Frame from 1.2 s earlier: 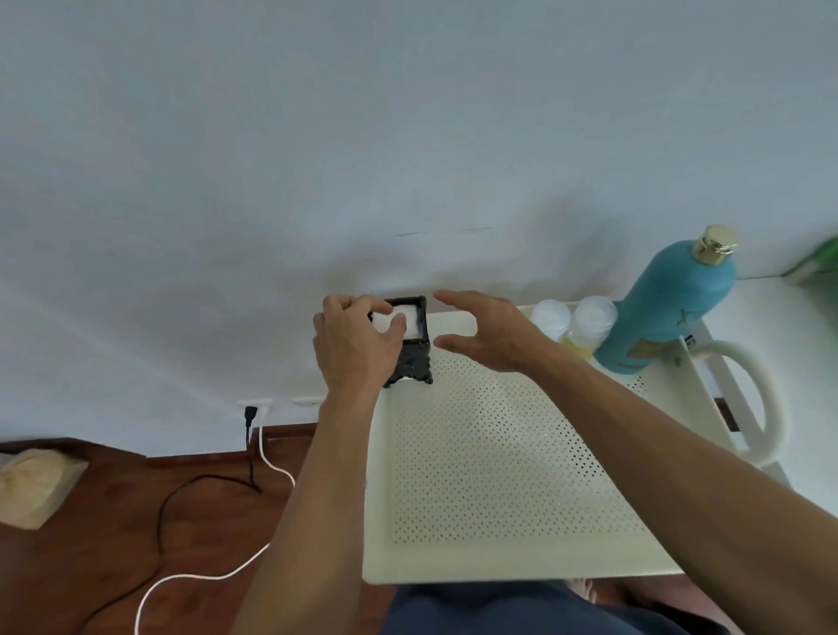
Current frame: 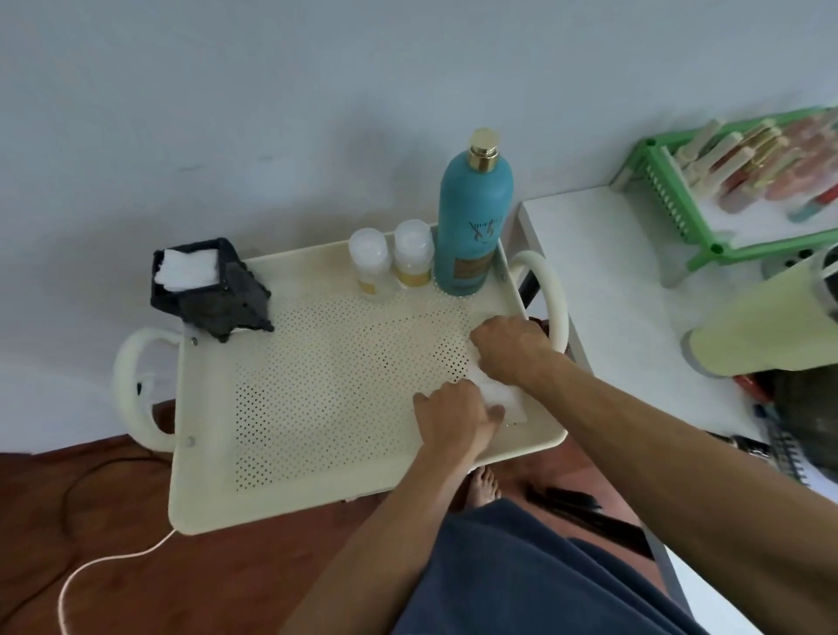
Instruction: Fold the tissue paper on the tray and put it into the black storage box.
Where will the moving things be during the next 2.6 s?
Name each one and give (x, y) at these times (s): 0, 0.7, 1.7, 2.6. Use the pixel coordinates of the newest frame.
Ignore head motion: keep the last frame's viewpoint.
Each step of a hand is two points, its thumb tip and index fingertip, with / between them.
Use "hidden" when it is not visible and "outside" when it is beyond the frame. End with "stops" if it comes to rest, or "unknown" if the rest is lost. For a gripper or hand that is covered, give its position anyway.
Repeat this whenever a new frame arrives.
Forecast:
folded white tissue square: (482, 374) (439, 329) (180, 265) hidden
folded white tissue square: (505, 403) (478, 402) (199, 342) (187, 263)
left hand: (501, 400)/(467, 404) (458, 401)/(451, 395) (173, 338)/(183, 333) (168, 253)/(177, 252)
right hand: (489, 348)/(484, 342) (452, 298)/(456, 303) (194, 246)/(201, 254) (214, 284)/(218, 227)

